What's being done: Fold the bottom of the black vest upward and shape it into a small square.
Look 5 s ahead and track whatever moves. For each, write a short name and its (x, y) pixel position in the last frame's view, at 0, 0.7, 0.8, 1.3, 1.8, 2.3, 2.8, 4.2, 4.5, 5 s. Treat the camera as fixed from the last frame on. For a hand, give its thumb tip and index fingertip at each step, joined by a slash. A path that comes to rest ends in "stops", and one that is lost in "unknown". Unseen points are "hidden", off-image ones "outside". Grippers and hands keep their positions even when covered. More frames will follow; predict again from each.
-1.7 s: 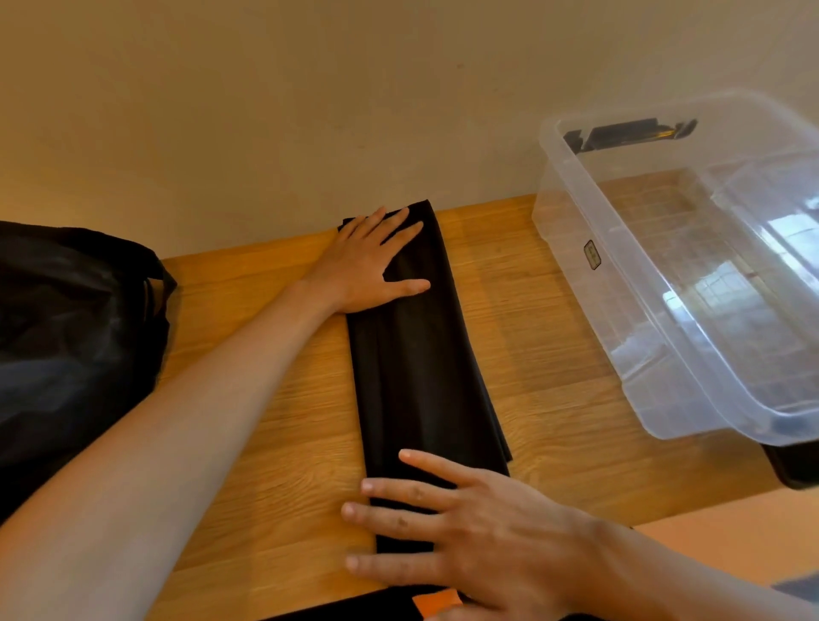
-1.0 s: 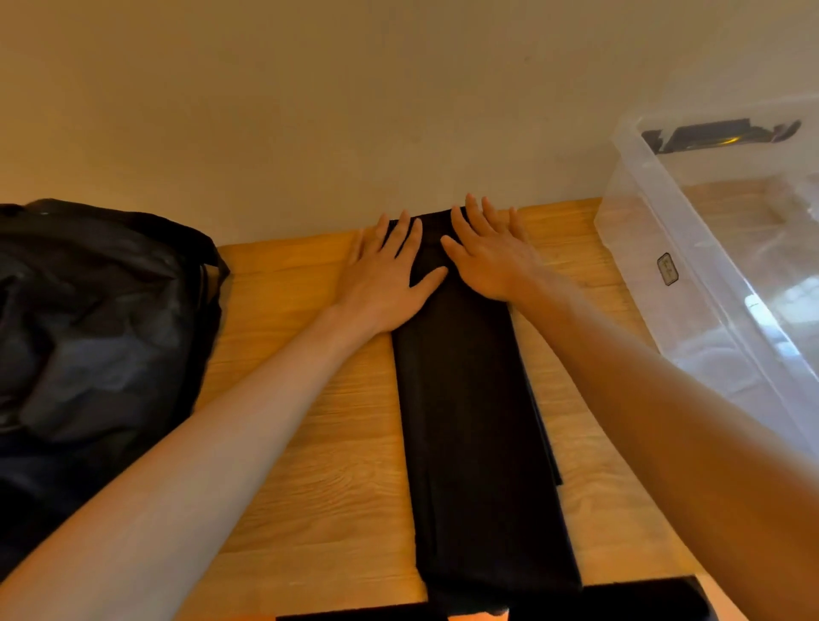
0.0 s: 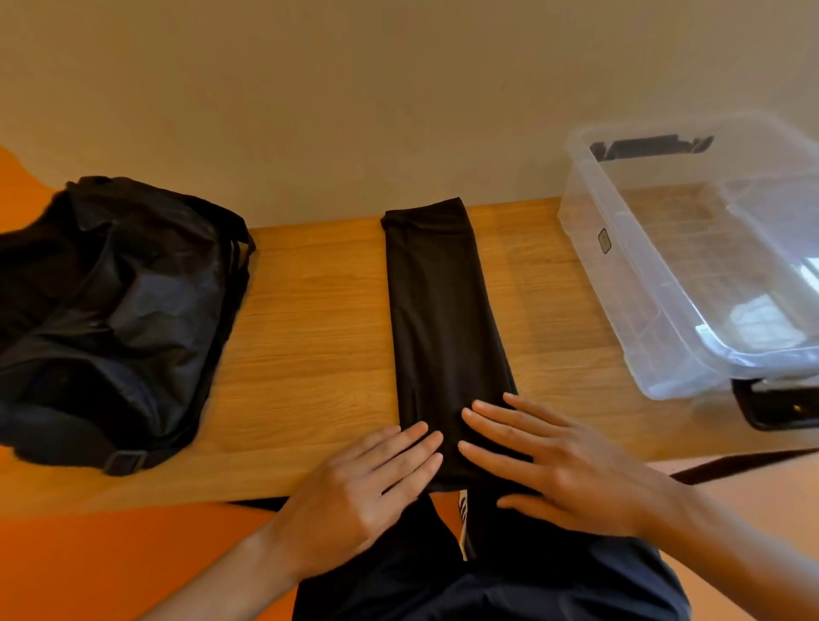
black vest: (445, 346) (447, 358) (446, 360) (446, 355) (441, 320) (441, 309) stops
left hand: (415, 487)/(440, 451) (410, 482)/(446, 449) (409, 475)/(446, 454) (413, 453)/(437, 444) (429, 377)/(425, 351) (414, 318)/(413, 323) (417, 377)/(422, 364) (412, 387)/(432, 312) (421, 344)/(421, 333) (422, 339)/(416, 330)
right hand: (496, 492)/(461, 436) (509, 476)/(495, 458) (509, 480)/(494, 463) (505, 461)/(494, 439) (488, 354)/(480, 351) (468, 321)/(469, 306) (473, 398)/(474, 377) (471, 328)/(481, 324) (472, 324)/(480, 323) (476, 321)/(477, 308)

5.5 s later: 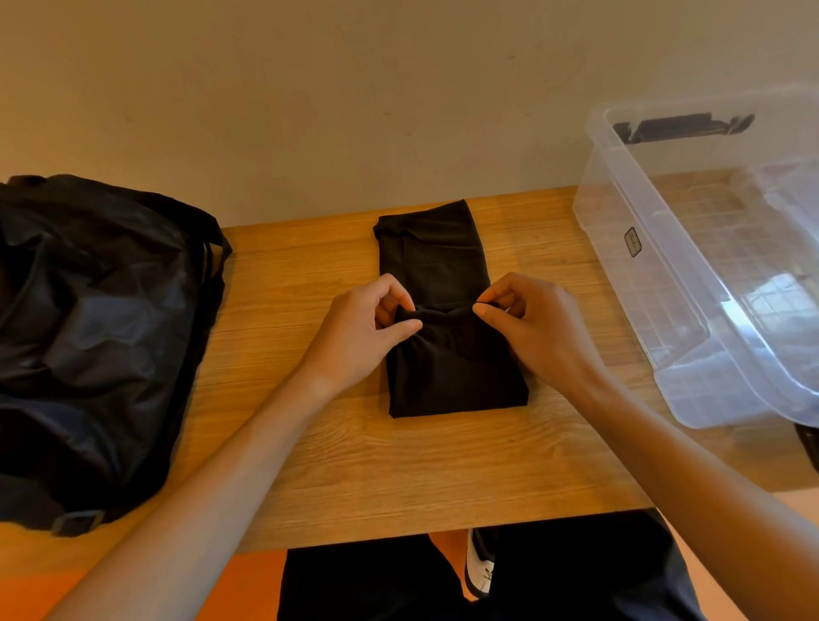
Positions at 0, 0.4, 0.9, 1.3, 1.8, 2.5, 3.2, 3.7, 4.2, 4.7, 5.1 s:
black vest: (443, 310) (443, 310) (442, 307) (444, 312) (448, 329) (448, 330) (448, 322) stops
left hand: (421, 322)/(414, 309) (417, 316)/(412, 301) (442, 348)/(427, 299) (420, 292)/(407, 257) (397, 221)/(396, 219) (382, 200)/(387, 203) (403, 199)/(405, 202) (373, 231)/(386, 221) (384, 225)/(388, 221) (376, 219)/(374, 210) (383, 215)/(382, 203)
right hand: (478, 306)/(480, 301) (473, 307)/(480, 299) (470, 333)/(463, 307) (464, 290)/(461, 265) (432, 218)/(434, 219) (445, 206)/(445, 204) (446, 191)/(447, 196) (459, 189)/(456, 195) (459, 194)/(453, 198) stops

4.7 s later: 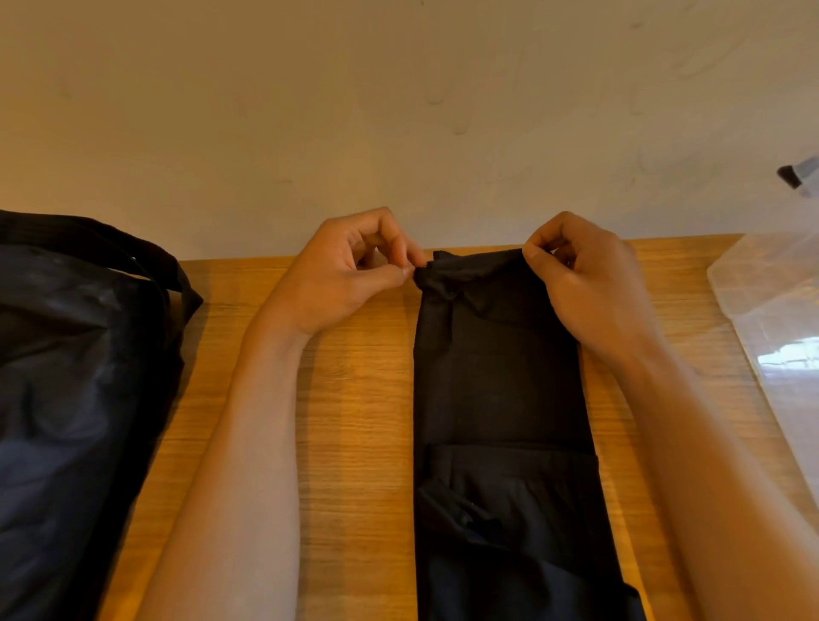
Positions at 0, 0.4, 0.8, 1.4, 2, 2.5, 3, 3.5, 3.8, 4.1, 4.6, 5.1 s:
black vest: (508, 443) (507, 444) (506, 443) (505, 444) (514, 462) (519, 461) (497, 444) (494, 445) (492, 443) (492, 436) (497, 441) (505, 502)
left hand: (410, 273)/(408, 265) (421, 267)/(420, 252) (420, 248)/(429, 245) (439, 235)/(428, 230) (502, 380)/(430, 308) (501, 385)/(429, 309) (437, 296)/(418, 249) (445, 270)/(424, 268) (451, 267)/(438, 252) (447, 267)/(434, 243) (449, 271)/(437, 225) (435, 431)/(445, 399)
right hand: (531, 244)/(524, 248) (533, 243)/(526, 248) (538, 244)/(533, 251) (553, 229)/(565, 225) (458, 234)/(465, 232) (471, 196)/(463, 171) (557, 245)/(558, 224) (526, 273)/(579, 297) (517, 264)/(545, 281) (513, 260)/(529, 265) (528, 273)/(532, 233) (547, 421)/(544, 402)

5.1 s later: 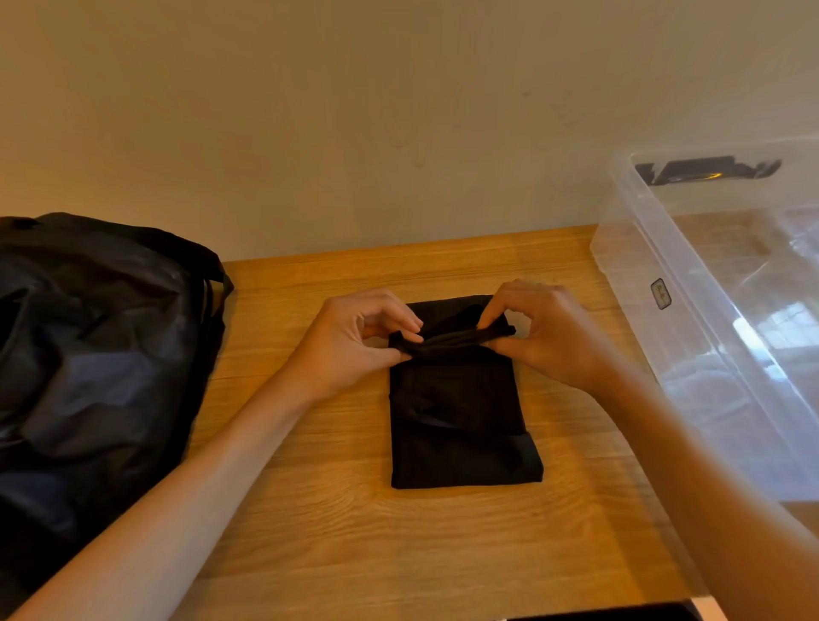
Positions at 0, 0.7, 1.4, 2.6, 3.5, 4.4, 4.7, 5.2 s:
left hand: (408, 352)/(413, 328) (421, 336)/(434, 292) (423, 390)/(435, 342) (413, 463)/(427, 409) (424, 490)/(418, 458) (419, 483)/(424, 414) (419, 510)/(434, 460) (401, 481)/(423, 455)
right hand: (484, 342)/(478, 325) (484, 315)/(467, 279) (476, 395)/(460, 357) (511, 451)/(476, 427) (515, 481)/(490, 439) (511, 441)/(484, 381) (514, 498)/(490, 453) (522, 479)/(499, 449)

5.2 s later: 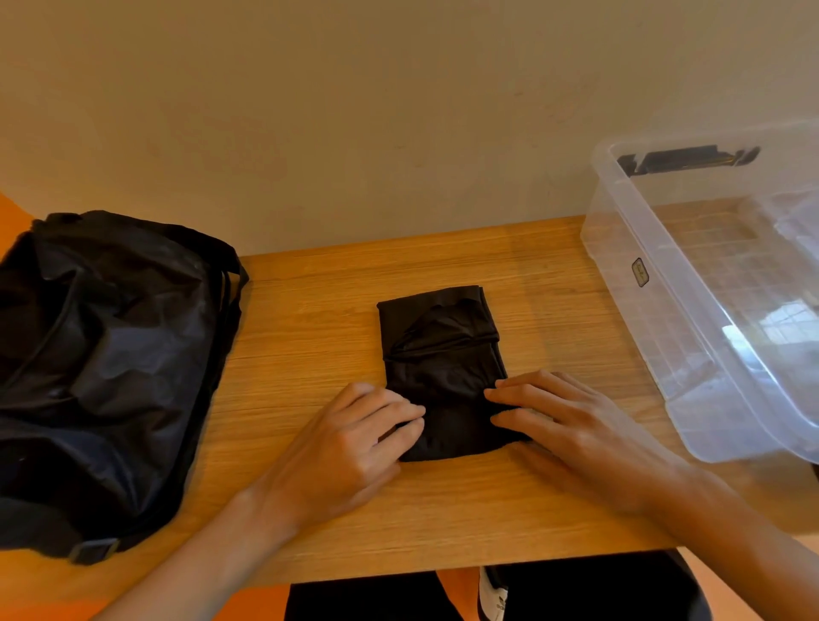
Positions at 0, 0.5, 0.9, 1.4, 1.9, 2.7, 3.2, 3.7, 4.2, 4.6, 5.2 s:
black vest: (445, 374) (445, 366) (435, 343) (414, 329) (436, 323) (418, 330) (400, 334) (423, 330) (457, 302) (518, 274) (574, 246)
left hand: (399, 445)/(420, 423) (409, 402)/(417, 395) (390, 326)/(394, 323) (374, 318)/(379, 302) (447, 329)/(431, 282) (407, 328)/(393, 286) (374, 321)/(354, 265) (404, 358)/(407, 303) (423, 338)/(432, 282) (463, 295)/(495, 262) (510, 260)/(570, 231)
right hand: (510, 442)/(489, 417) (509, 383)/(496, 377) (468, 312)/(461, 292) (448, 296)/(452, 287) (457, 291)/(460, 291) (449, 318)/(451, 276) (449, 318)/(433, 277) (444, 368)/(449, 309) (461, 377)/(463, 318) (494, 336)/(506, 287) (511, 292)/(551, 254)

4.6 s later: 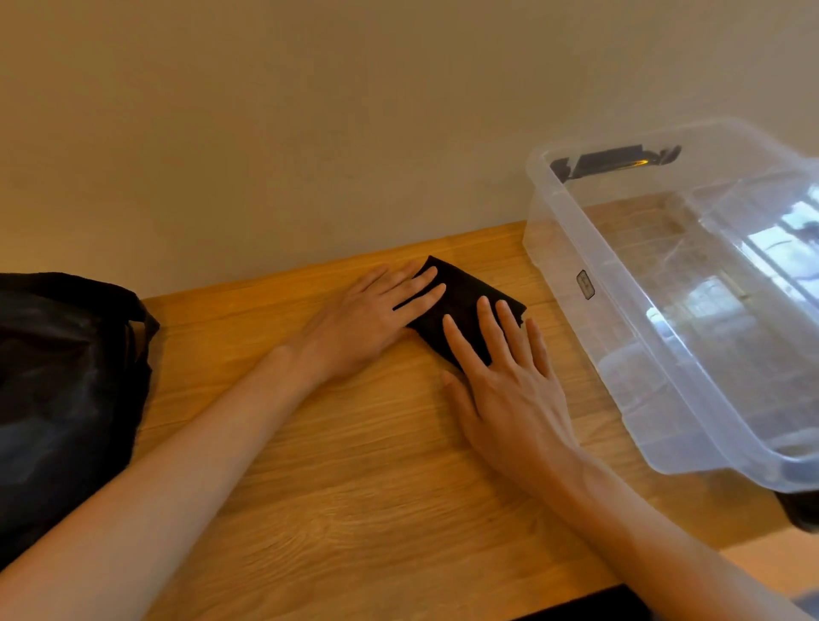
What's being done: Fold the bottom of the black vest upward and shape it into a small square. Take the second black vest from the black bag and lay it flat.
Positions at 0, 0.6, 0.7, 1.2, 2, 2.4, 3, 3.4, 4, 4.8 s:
black vest: (463, 311) (516, 272) (516, 270) (504, 289) stops
left hand: (410, 321)/(440, 281) (455, 275)/(512, 240) (457, 279)/(509, 237) (279, 361)/(279, 277) outside outside outside unknown
right hand: (446, 368)/(453, 311) (460, 316)/(496, 269) (463, 316)/(499, 268) (331, 312)/(363, 239) outside outside outside unknown

